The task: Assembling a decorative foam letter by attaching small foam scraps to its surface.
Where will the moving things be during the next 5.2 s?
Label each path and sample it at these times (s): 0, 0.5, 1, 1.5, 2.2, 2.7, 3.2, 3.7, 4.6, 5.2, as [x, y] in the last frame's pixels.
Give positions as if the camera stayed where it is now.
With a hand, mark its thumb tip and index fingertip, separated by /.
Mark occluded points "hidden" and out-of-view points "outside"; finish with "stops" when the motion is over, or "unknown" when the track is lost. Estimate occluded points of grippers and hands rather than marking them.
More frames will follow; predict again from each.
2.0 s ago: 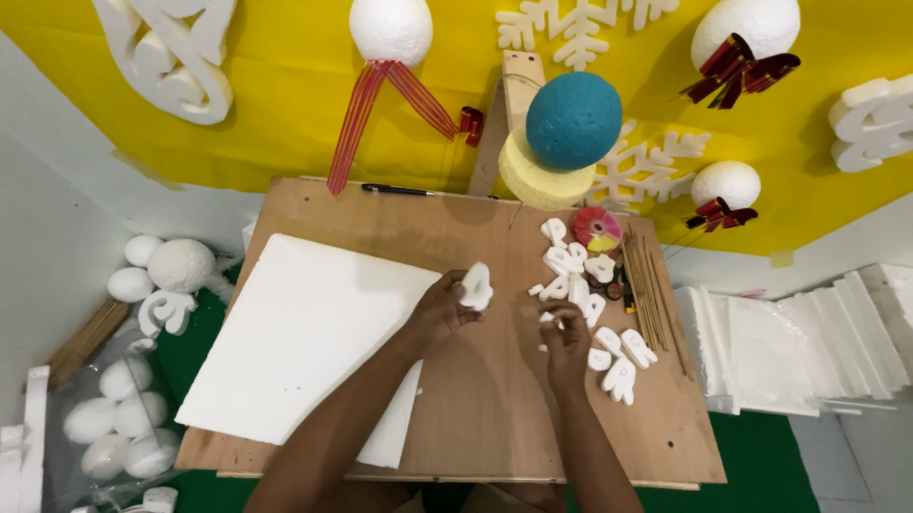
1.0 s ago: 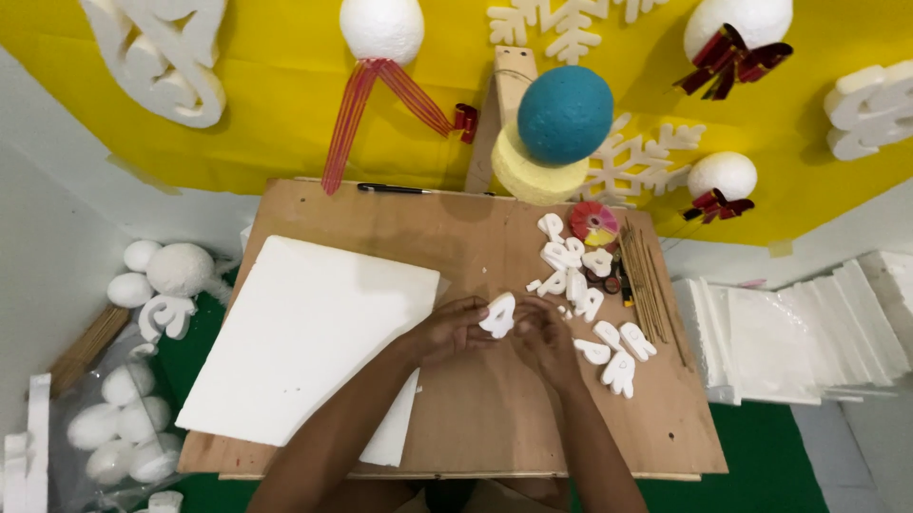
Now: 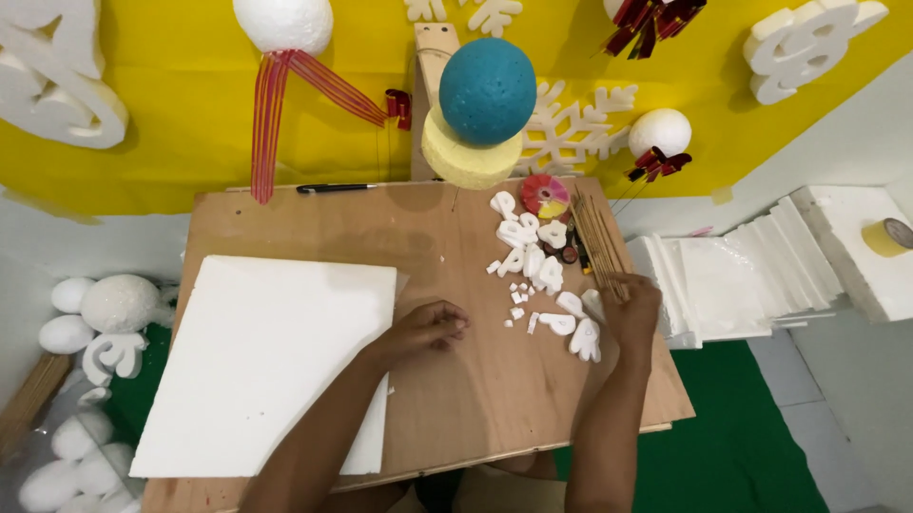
white foam letter P: [571, 304] [582, 289] [447, 321] [455, 316] [456, 300] [455, 278] [450, 238] [432, 238] stops
left hand: [463, 324]/[467, 318] [462, 329]/[465, 320] [430, 298]/[428, 276] [414, 292]/[401, 275] [401, 294]/[363, 272] [412, 277]/[397, 258] [411, 249]/[421, 242] [422, 253]/[429, 248] [425, 255]/[423, 259] [428, 259]/[424, 260]
right hand: [603, 284]/[608, 275] [574, 296]/[587, 279] [442, 331]/[456, 303] [468, 320]/[457, 303] [468, 305]/[463, 290] [467, 280]/[462, 272] [462, 245]/[457, 236] [443, 237]/[436, 226] [439, 239]/[436, 227] [441, 245]/[439, 230]

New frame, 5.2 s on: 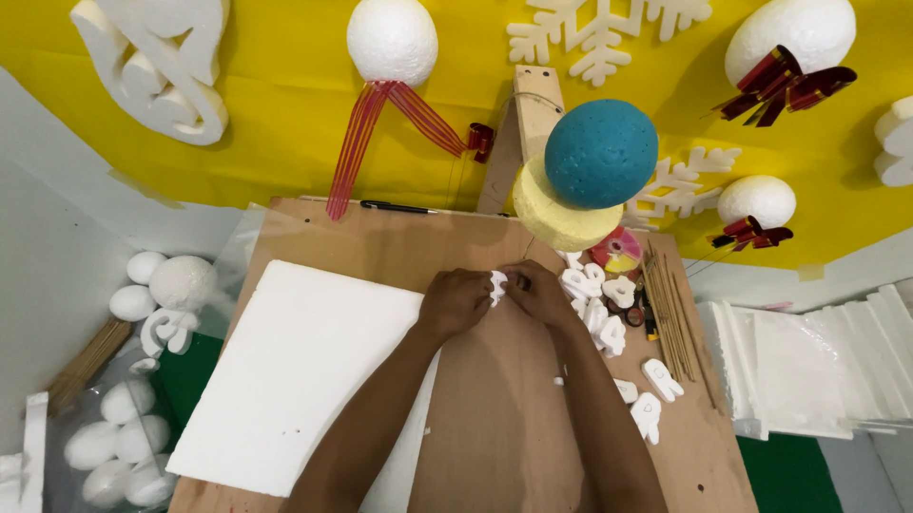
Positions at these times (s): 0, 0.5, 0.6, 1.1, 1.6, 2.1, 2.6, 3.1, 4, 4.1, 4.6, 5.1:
right hand: [501, 285]/[502, 269] [502, 286]/[502, 272] [502, 286]/[503, 272] [502, 287]/[503, 273] [502, 289]/[503, 275] [507, 287]/[502, 276] [506, 287]/[502, 277] [507, 292]/[503, 281] [506, 295]/[500, 286] stops

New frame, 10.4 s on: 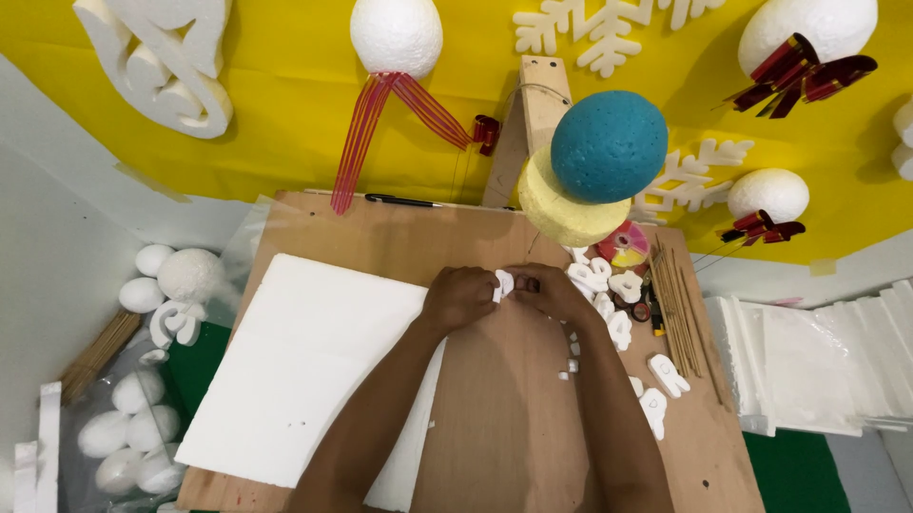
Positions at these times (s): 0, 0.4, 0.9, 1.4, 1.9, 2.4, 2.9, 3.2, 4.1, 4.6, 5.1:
white foam letter P: [504, 284] [502, 278] [515, 259] [563, 271] [496, 331] [501, 344] [495, 350] [498, 340] [496, 341] [502, 358] [562, 319]
left hand: [493, 305]/[495, 287] [491, 298]/[492, 289] [479, 282]/[494, 270] [485, 279]/[487, 289] [479, 332]/[498, 334] [501, 353]/[502, 347] [501, 364]/[494, 356] [503, 367]/[496, 344] [497, 359]/[506, 324] [499, 371]/[514, 345] [507, 374]/[510, 344]
right hand: [510, 297]/[503, 271] [512, 289]/[503, 264] [518, 273]/[527, 248] [572, 291]/[586, 264] [502, 361]/[513, 330] [506, 364]/[515, 335] [500, 369]/[507, 339] [517, 353]/[514, 341] [564, 342]/[566, 338] [567, 344]/[557, 333] [581, 332]/[586, 316]

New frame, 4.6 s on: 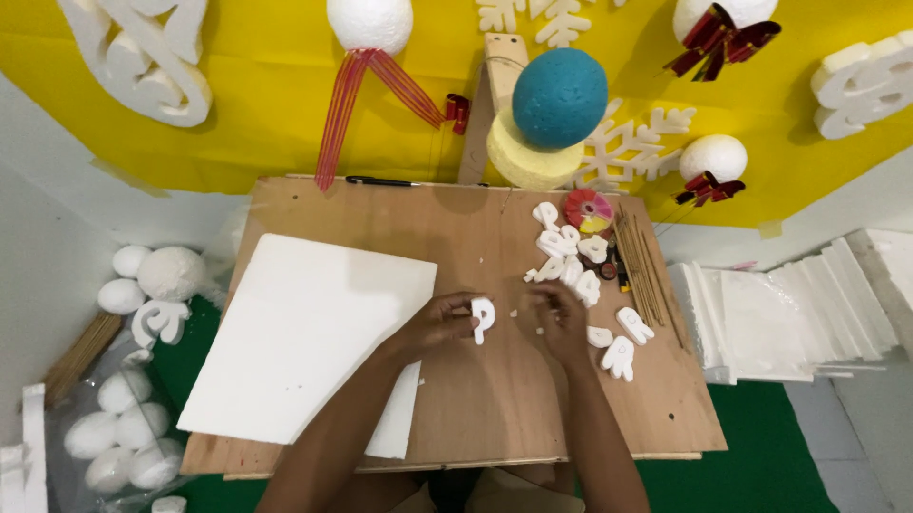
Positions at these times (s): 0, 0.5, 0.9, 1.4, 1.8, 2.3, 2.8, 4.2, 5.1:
white foam letter P: [482, 318] [535, 282] [553, 266] stops
white foam letter R: [635, 325] [635, 325] [632, 324] [648, 317] [487, 297] [460, 237] [462, 236] [475, 239] [480, 235]
left hand: [479, 321]/[492, 300] [487, 326]/[489, 303] [490, 333]/[496, 318] [484, 326]/[489, 317] [486, 295]/[479, 275] [462, 228]/[455, 208] [451, 251]/[456, 228] [467, 246]/[468, 242] [465, 247]/[465, 247]
right hand: [539, 296]/[530, 286] [552, 287]/[556, 272] [645, 331]/[658, 318] [646, 337]/[663, 320] [495, 317]/[501, 293] [515, 289]/[521, 274] [520, 251]/[515, 238] [481, 234]/[475, 220] [487, 231]/[484, 219]

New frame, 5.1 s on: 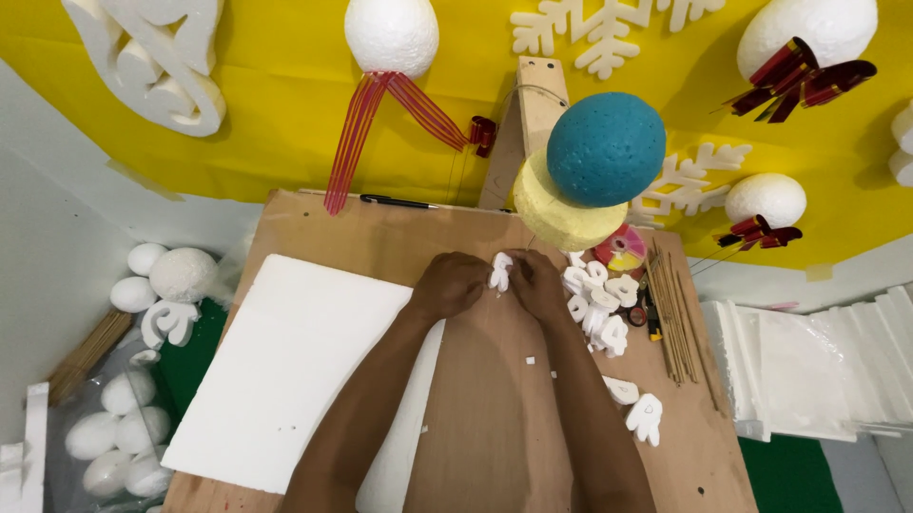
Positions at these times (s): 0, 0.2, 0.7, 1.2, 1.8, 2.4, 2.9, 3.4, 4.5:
white foam letter R: [501, 272] [498, 275] [498, 279] [499, 281] [499, 284] [499, 286] [500, 288] stops
left hand: [483, 285]/[483, 285] [487, 285]/[485, 282] [487, 287]/[482, 289] [487, 290]/[483, 290] [489, 294]/[489, 283] [490, 297]/[490, 286] [488, 300]/[488, 287] stops
right hand: [508, 266]/[506, 252] [502, 268]/[502, 256] [503, 271]/[501, 258] [500, 275]/[501, 261] [501, 279]/[501, 263] [502, 280]/[501, 266] [502, 282]/[501, 267] stops

